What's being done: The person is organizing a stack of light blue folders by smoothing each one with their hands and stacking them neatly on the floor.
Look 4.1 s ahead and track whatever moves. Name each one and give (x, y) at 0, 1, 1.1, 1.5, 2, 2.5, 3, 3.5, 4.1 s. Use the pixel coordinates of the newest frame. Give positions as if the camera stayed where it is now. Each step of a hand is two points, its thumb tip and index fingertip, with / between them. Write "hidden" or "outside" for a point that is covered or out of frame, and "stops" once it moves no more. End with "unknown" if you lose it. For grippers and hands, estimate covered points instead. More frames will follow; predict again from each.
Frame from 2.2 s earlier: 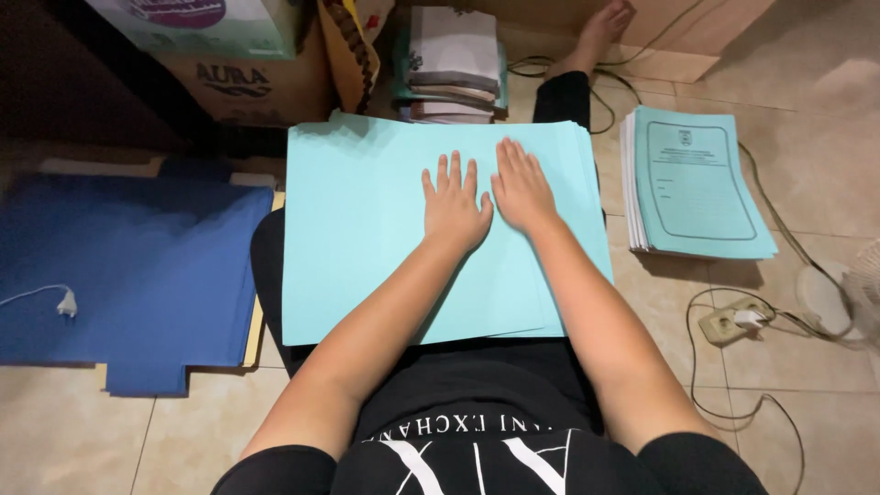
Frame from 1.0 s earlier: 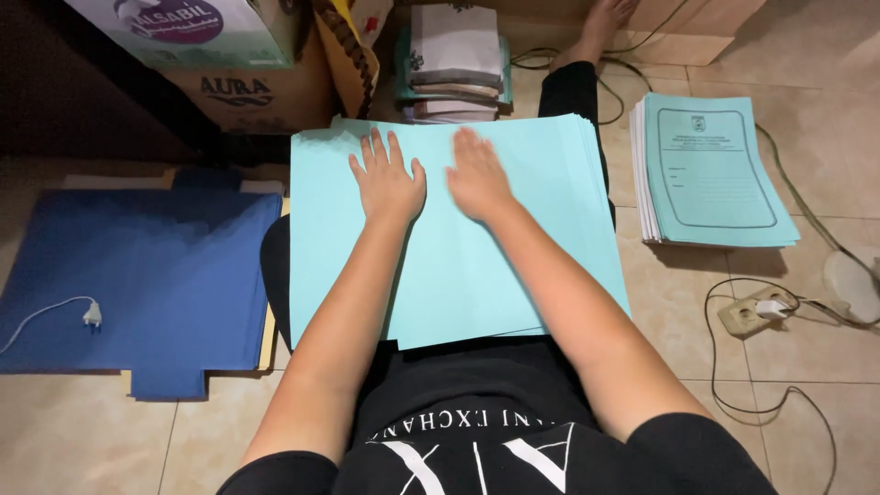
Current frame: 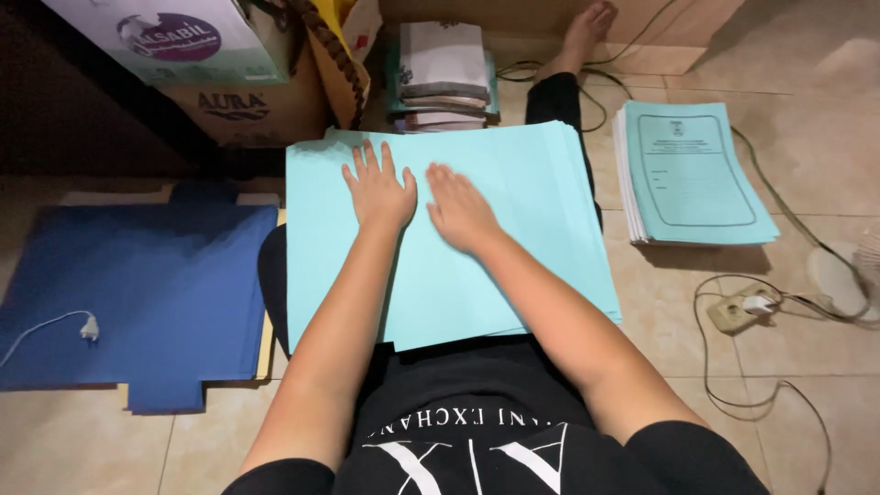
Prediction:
left hand: (407, 171)/(383, 148) (413, 199)/(383, 172) (407, 178)/(374, 153) (437, 174)/(423, 148) (419, 285)/(403, 246) (409, 175)/(382, 151) (397, 185)/(376, 160) (428, 171)/(417, 146) (414, 314)/(401, 272)
right hand: (429, 205)/(429, 170) (463, 226)/(465, 189) (472, 215)/(477, 177) (449, 169)/(452, 138) (501, 283)/(508, 244) (468, 186)/(478, 155) (486, 177)/(497, 148) (454, 173)/(458, 143) (512, 278)/(517, 240)

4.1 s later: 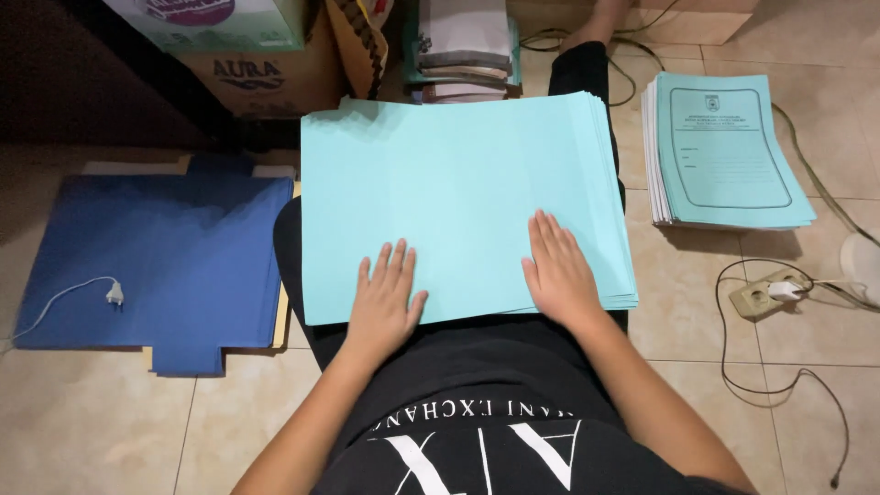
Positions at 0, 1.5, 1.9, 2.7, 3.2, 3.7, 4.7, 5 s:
light blue paper folder: (466, 206) (466, 222) (475, 214) (479, 213) (467, 210) (476, 198) (476, 191) (562, 152)
left hand: (425, 292)/(413, 250) (430, 148)/(420, 124) (412, 160)/(396, 136) (415, 152)/(394, 127) (440, 255)/(428, 215) (450, 297)/(457, 287) (473, 242)/(465, 250) (531, 235)/(532, 230)
right hand: (526, 260)/(533, 220) (447, 152)/(458, 119) (506, 172)/(517, 143) (500, 181)/(511, 150) (507, 252)/(529, 220) (552, 249)/(557, 239) (603, 262)/(594, 253) (610, 265)/(616, 250)

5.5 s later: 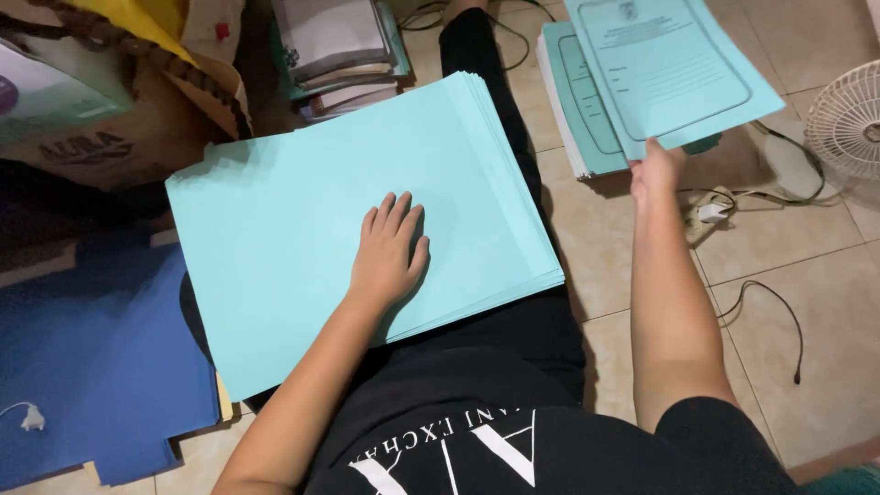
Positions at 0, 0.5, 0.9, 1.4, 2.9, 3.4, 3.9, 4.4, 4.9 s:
light blue paper folder: (663, 62) (630, 82) (625, 93) stops
light blue paper folder: (360, 227) (360, 227) (360, 227) (354, 237) (342, 250) (315, 254) (318, 266) stops
left hand: (424, 238)/(418, 208) (421, 237)/(416, 208) (424, 238)/(419, 208) (421, 243)/(420, 214) (418, 250)/(419, 222) (459, 219)/(461, 187) (444, 188)/(428, 151) (429, 185)/(413, 152) (428, 181)/(412, 148)
right hand: (654, 127)/(671, 131) (627, 139)/(634, 148) (570, 190)/(568, 186) (523, 234)/(535, 214) (511, 239)/(514, 237) (495, 271)/(469, 229) (484, 256)/(452, 228) (446, 216)/(437, 183) (452, 211)/(441, 177)

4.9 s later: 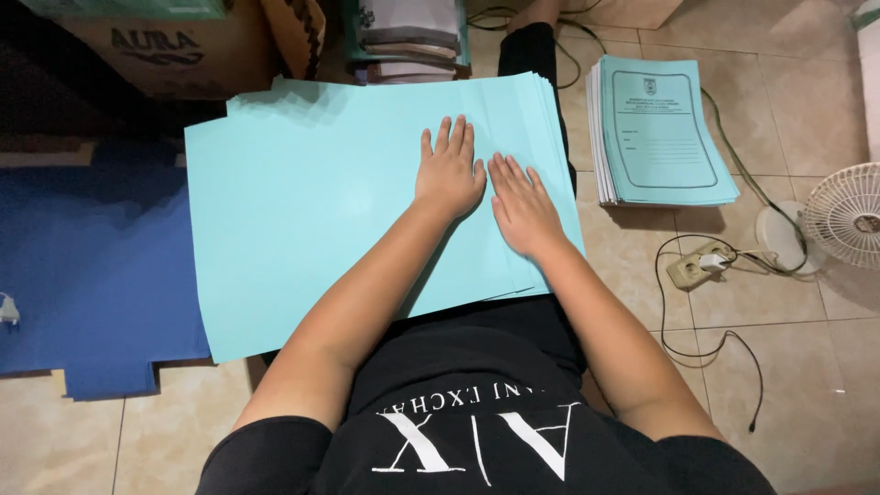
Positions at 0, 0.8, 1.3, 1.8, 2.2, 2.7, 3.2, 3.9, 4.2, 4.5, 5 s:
left hand: (479, 162)/(468, 128) (473, 160)/(465, 129) (478, 166)/(461, 125) (476, 164)/(460, 125) (477, 164)/(462, 125) (476, 163)/(463, 127) (479, 161)/(464, 127) (483, 173)/(475, 136) (491, 146)/(485, 112) (481, 147)/(481, 117) (478, 136)/(477, 105)
right hand: (495, 195)/(490, 161) (488, 160)/(484, 127) (486, 138)/(484, 107) (485, 130)/(482, 101) (488, 134)/(487, 104) (481, 122)/(470, 92) (485, 134)/(474, 104) (501, 194)/(497, 162) (510, 253)/(510, 216) (500, 214)/(502, 178) (501, 217)/(497, 183)

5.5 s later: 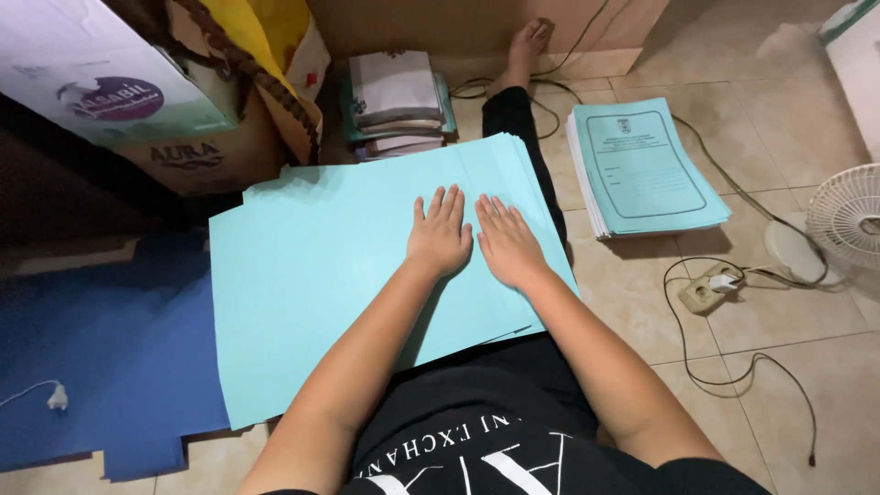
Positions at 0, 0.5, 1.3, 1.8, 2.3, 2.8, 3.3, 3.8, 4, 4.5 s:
light blue paper folder: (363, 278) (358, 276) (360, 269) (361, 272) (392, 256) (454, 253) (450, 250) (457, 248) stops
left hand: (467, 225)/(459, 196) (468, 216)/(453, 184) (470, 168)/(463, 142) (477, 276)/(479, 243) (452, 267)/(462, 251) (393, 254)/(405, 254) (394, 256)/(377, 214) (447, 229)/(429, 201) stops
right hand: (481, 231)/(477, 203) (470, 193)/(464, 166) (504, 283)/(497, 249) (496, 292)/(499, 263) (541, 266)/(546, 249) (457, 374)/(441, 334) (478, 284)/(474, 252) (463, 222)/(477, 189) (446, 177)/(459, 150) (486, 268)/(501, 233)

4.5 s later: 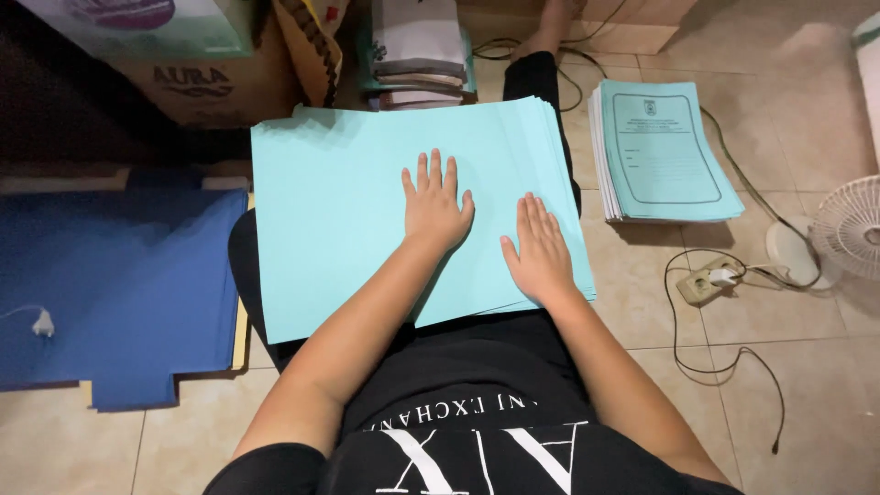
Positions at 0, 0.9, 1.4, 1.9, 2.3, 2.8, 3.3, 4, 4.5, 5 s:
left hand: (467, 193)/(450, 163) (402, 139)/(374, 113) (391, 249)/(380, 216) (402, 252)/(393, 216) (401, 230)/(389, 199) (411, 156)/(385, 129) (415, 196)/(400, 167) (415, 195)/(400, 166) (405, 180)/(386, 150) (377, 149)/(369, 124)
right hand: (503, 237)/(522, 203) (494, 203)/(513, 172) (469, 230)/(486, 189) (388, 154)/(379, 123) (488, 180)/(500, 151) (501, 238)/(520, 204) (445, 148)/(460, 116) (451, 241)/(462, 201) (466, 153)/(488, 125) (408, 269)/(399, 221)

